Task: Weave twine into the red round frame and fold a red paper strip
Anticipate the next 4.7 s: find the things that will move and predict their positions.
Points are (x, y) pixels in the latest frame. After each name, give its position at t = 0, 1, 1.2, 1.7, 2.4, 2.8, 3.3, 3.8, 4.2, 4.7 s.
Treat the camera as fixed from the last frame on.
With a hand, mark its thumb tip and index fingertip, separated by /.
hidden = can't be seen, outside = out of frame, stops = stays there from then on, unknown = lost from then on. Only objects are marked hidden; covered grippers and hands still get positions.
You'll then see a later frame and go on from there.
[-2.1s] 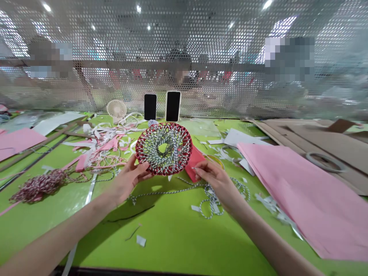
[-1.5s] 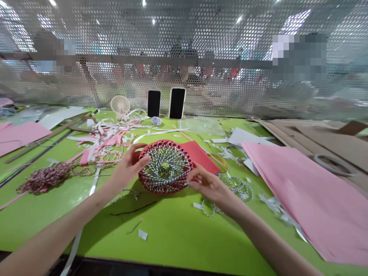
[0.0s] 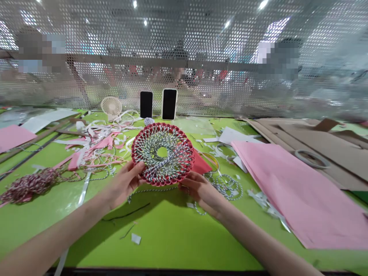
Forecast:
red round woven frame: (163, 154) (165, 157) (165, 158) (164, 157) (159, 155) (157, 156) (162, 158) (163, 160) (169, 163) (152, 150)
left hand: (145, 163)/(145, 163) (150, 165)/(149, 166) (150, 166)/(149, 166) (149, 165)/(150, 163) (143, 166)/(148, 164) (147, 167)/(156, 167) (151, 169)/(157, 170) (152, 169)/(158, 171) (156, 171)/(162, 173) (146, 167)/(153, 161)
right hand: (178, 179)/(180, 177) (179, 183)/(180, 176) (179, 182)/(179, 172) (181, 181)/(180, 178) (183, 174)/(183, 175) (185, 174)/(185, 175) (184, 177)/(184, 177) (183, 176)/(185, 177) (184, 178)/(182, 176) (188, 169)/(188, 181)

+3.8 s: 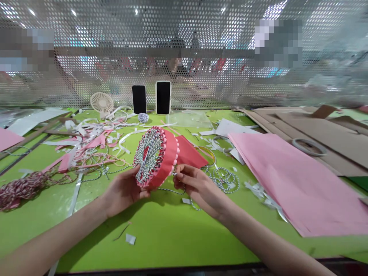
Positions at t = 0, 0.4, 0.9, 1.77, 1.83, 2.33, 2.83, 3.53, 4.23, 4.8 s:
red round woven frame: (156, 158) (162, 161) (144, 148) (132, 158) (133, 159) (137, 163) (138, 161) (139, 159) stops
black and white twine: (221, 179) (222, 179) (220, 182) (213, 182) (211, 182) (207, 183) (208, 184) stops
left hand: (144, 168)/(150, 169) (149, 170)/(155, 172) (137, 167)/(145, 159) (143, 180)/(144, 181) (143, 180)/(144, 180) (147, 179)/(147, 183) unknown
right hand: (176, 174)/(178, 175) (176, 176)/(175, 174) (181, 167)/(181, 179) (148, 184)/(140, 188) (144, 182)/(136, 187) (139, 182)/(133, 187) (144, 179)/(138, 184) (151, 176)/(147, 178) (146, 178)/(149, 164) (150, 174)/(153, 165)

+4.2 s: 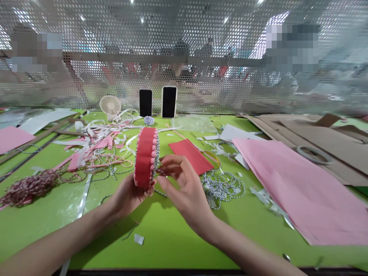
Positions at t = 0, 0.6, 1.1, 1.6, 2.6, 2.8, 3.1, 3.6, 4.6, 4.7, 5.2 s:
red round woven frame: (147, 159) (149, 158) (148, 151) (149, 149) (151, 148) (152, 149) (152, 149) (149, 148) (146, 145) stops
black and white twine: (221, 187) (221, 187) (221, 187) (218, 188) (212, 191) (213, 191) (212, 191) (212, 191) (206, 194) (206, 194) (211, 193)
left hand: (149, 171)/(152, 168) (148, 170)/(151, 174) (136, 163)/(132, 155) (135, 157)/(133, 150) (138, 160)/(130, 148) (138, 160)/(131, 150) (139, 160)/(129, 148) (137, 158)/(130, 148) (136, 158)/(124, 145) stops
right hand: (158, 178)/(162, 165) (161, 175)/(165, 166) (161, 171)/(166, 161) (165, 172)/(168, 161) (166, 172)/(168, 168) (165, 172)/(167, 167) (165, 172)/(167, 166) (165, 170)/(168, 165) (156, 177)/(169, 166) (156, 176)/(170, 162) (164, 170)/(167, 165)

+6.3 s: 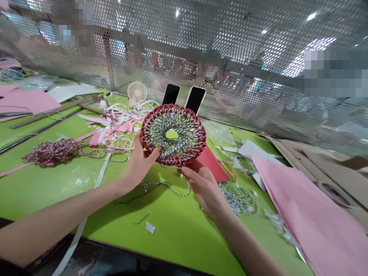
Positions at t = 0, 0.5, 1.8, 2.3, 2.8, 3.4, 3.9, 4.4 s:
left hand: (161, 146)/(148, 129) (162, 150)/(150, 130) (159, 144)/(153, 135) (162, 147)/(156, 141) (158, 144)/(154, 136) (158, 141)/(155, 137) (160, 143)/(158, 141) (161, 145)/(157, 145)
right hand: (181, 166)/(179, 157) (182, 166)/(180, 163) (187, 168)/(181, 167) (184, 168)/(179, 169) (194, 163)/(194, 166) (184, 162)/(183, 155) (184, 164)/(184, 162) (185, 170)/(184, 160)

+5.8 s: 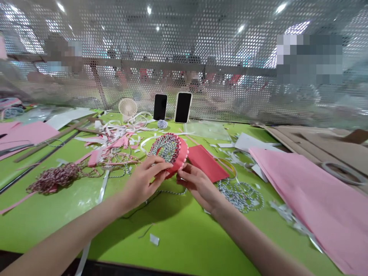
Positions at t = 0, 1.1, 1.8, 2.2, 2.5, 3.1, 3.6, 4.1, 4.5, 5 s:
red round woven frame: (168, 155) (166, 156) (164, 156) (167, 156) (168, 155) (155, 159) stops
black and white twine: (239, 195) (240, 195) (241, 195) (242, 195) (243, 194) (242, 196) (229, 203) (240, 204) (262, 194) (253, 193)
left hand: (165, 172)/(174, 169) (162, 171)/(166, 176) (161, 171)/(166, 176) (161, 171)/(167, 175) (160, 171)/(167, 176) (154, 158)/(155, 158) (143, 145)/(146, 141) (151, 133)/(158, 130) (186, 171)/(189, 178) (152, 150)/(152, 151)
right hand: (177, 171)/(178, 169) (175, 171)/(177, 171) (174, 172)/(177, 172) (176, 166)/(178, 167) (178, 164)/(181, 174) (180, 174)/(183, 181) (195, 157)/(194, 161) (198, 168)/(194, 164) (190, 177)/(190, 175) (188, 185)/(189, 194)

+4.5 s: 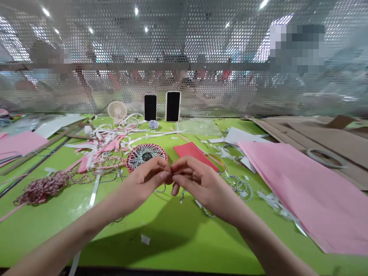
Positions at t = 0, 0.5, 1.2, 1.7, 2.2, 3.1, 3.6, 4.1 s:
black and white twine: (236, 188) (234, 187) (227, 190) (229, 189) (228, 191) (232, 192) (215, 189) (212, 193)
left hand: (168, 172)/(170, 179) (138, 153)/(138, 154) (155, 173)/(158, 176) (128, 147)/(130, 145) (117, 169)/(127, 168) (145, 202)/(151, 208) (141, 184)/(149, 183) (121, 161)/(122, 161)
right hand: (173, 177)/(172, 175) (175, 185)/(176, 194) (153, 191)/(149, 180) (171, 173)/(159, 169) (163, 191)/(152, 196) (156, 192)/(156, 181) (176, 131)/(178, 128) unknown

